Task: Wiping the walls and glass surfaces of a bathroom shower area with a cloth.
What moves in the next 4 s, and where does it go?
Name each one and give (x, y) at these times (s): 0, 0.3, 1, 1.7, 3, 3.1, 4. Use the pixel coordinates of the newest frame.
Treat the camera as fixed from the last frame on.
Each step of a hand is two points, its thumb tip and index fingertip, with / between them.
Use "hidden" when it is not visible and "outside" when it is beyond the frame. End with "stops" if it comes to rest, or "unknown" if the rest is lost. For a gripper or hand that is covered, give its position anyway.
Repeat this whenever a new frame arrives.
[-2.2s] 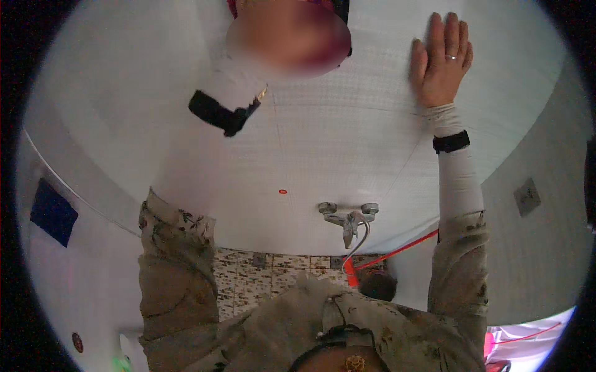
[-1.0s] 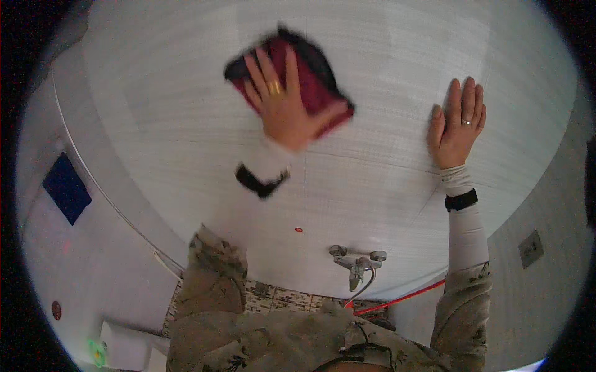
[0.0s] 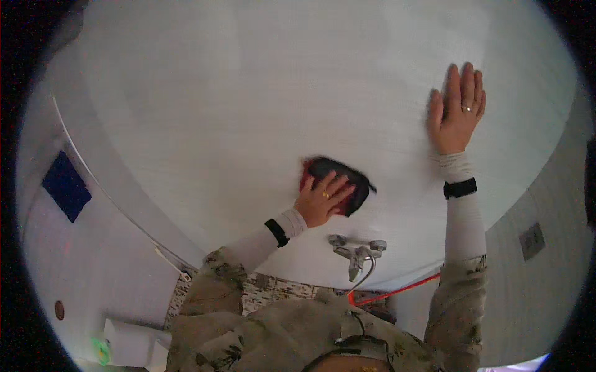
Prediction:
maroon and black cleaning cloth: (335, 185) (280, 46) (293, 209) (287, 233) (206, 148) (220, 127) (256, 29)
left hand: (340, 208)/(354, 185) (321, 56)/(278, 9) (325, 216)/(287, 199) (296, 225)/(281, 226) (243, 155)/(209, 133) (259, 148)/(232, 113) (300, 54)/(289, 2)
right hand: (439, 92)/(454, 67) (442, 93)/(457, 69) (442, 84)/(453, 63) (455, 73)/(479, 63) (357, 162)/(366, 136) (358, 162)/(366, 137) (352, 167)/(357, 144)

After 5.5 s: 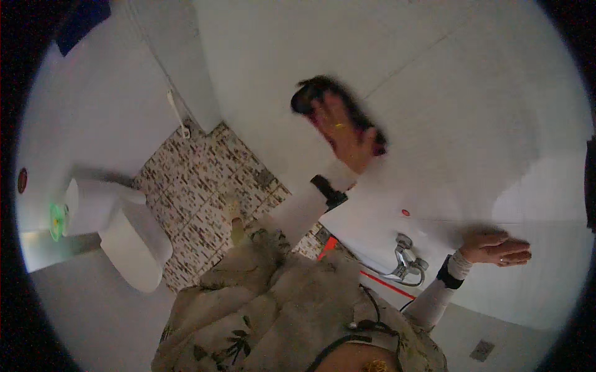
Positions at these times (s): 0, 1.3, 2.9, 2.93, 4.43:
maroon and black cleaning cloth: (337, 113) (302, 80) hidden hidden (246, 66)
left hand: (377, 130)/(336, 97) (316, 87)/(307, 72) unknown
right hand: (505, 236)/(528, 242) (504, 238)/(527, 244) (506, 236)/(530, 244) (506, 235)/(530, 244) (458, 136)/(494, 119)

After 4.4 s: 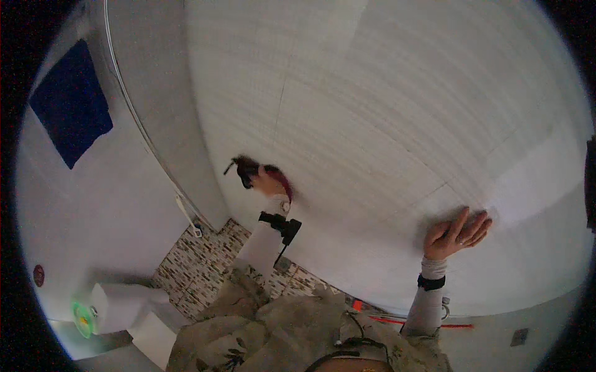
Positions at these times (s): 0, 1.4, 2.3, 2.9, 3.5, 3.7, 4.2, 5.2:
maroon and black cleaning cloth: (263, 179) (301, 220) (328, 243) (407, 172) (267, 79) (241, 142) (272, 210) (414, 104)
left hand: (260, 167)/(256, 169) (279, 206)/(287, 203) (314, 231)/(319, 232) (419, 217)/(422, 187) (296, 83)/(266, 59) (258, 144)/(236, 138) (269, 201)/(267, 203) (404, 160)/(410, 136)

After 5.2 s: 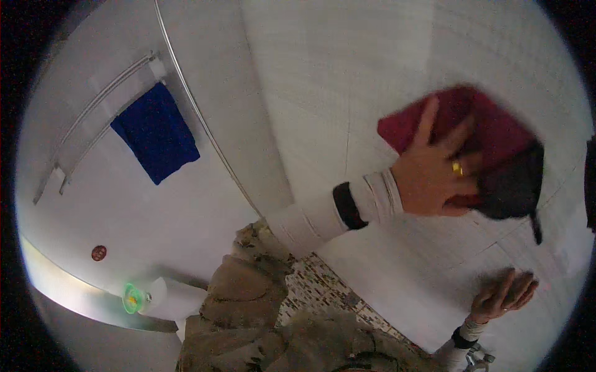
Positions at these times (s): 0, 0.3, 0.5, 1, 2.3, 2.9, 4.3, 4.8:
maroon and black cleaning cloth: (470, 149) (380, 30) (295, 25) (267, 34) (272, 118) (321, 224) (334, 221) (333, 88)
left hand: (461, 209)/(467, 184) (412, 75)/(392, 23) (335, 25)/outside (291, 34)/(277, 22) (288, 127)/(271, 115) (318, 217)/(326, 217) (325, 207)/(327, 212) (347, 122)/(348, 99)
right hand: (493, 282)/(516, 266) (490, 276)/(514, 260) (469, 254)/(494, 243) (446, 221)/(479, 214) (435, 219)/(468, 207) (438, 220)/(462, 202) (451, 223)/(470, 203) (442, 219)/(461, 197)

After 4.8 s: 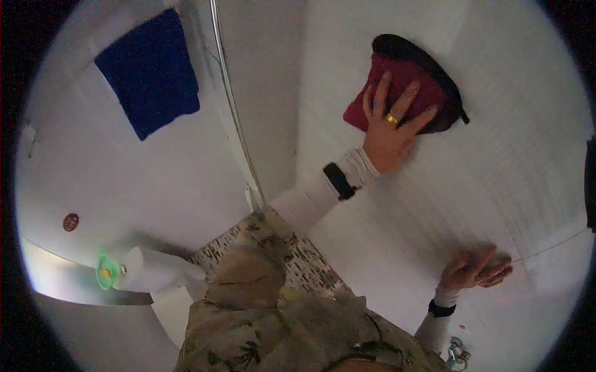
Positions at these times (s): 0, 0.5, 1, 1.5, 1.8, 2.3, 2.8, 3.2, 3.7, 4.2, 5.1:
maroon and black cleaning cloth: (408, 88) outside (286, 81) (283, 177) (281, 168) (255, 56) (235, 91) (219, 2) (237, 151) (239, 131) (279, 210)
left hand: (412, 132)/(423, 109) outside (287, 106)/(297, 93) (282, 183)/(289, 174) (276, 179)/(284, 169) (258, 85)/(247, 63) (251, 106)/(248, 89) (226, 8)/(217, 2) (238, 143)/(248, 141) (241, 124)/(252, 126) (278, 197)/(279, 196)
right hand: (473, 257)/(496, 244) (469, 258)/(497, 245) (472, 258)/(497, 246) (473, 258)/(499, 247) (462, 243)/(482, 233) (309, 154)/(305, 132) (252, 92)/(263, 58) (239, 79)/(251, 47) (232, 93)/(242, 60) (239, 89)/(248, 53) (229, 105)/(223, 74)

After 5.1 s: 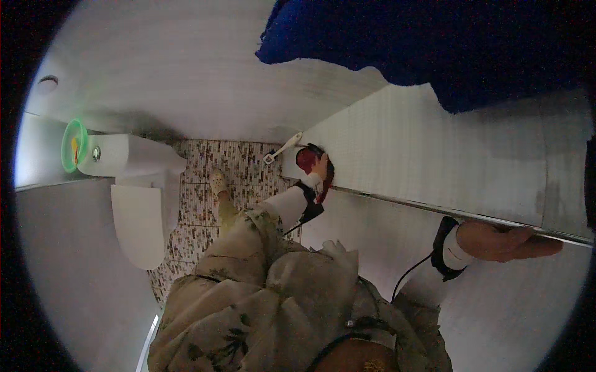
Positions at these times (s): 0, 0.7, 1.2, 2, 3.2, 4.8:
maroon and black cleaning cloth: (316, 169) (404, 164) (403, 93) (335, 83) (313, 99) hidden
left hand: (325, 158)/(324, 154) (418, 213)/(425, 174) (397, 95)/(402, 72) (323, 105)/(332, 95) (302, 111)/(314, 105) unknown
right hand: (501, 210)/(546, 214) (510, 209)/(543, 212) (516, 220)/(553, 226) (509, 220)/(550, 232) (512, 216)/(550, 226) (517, 220)/(544, 228)

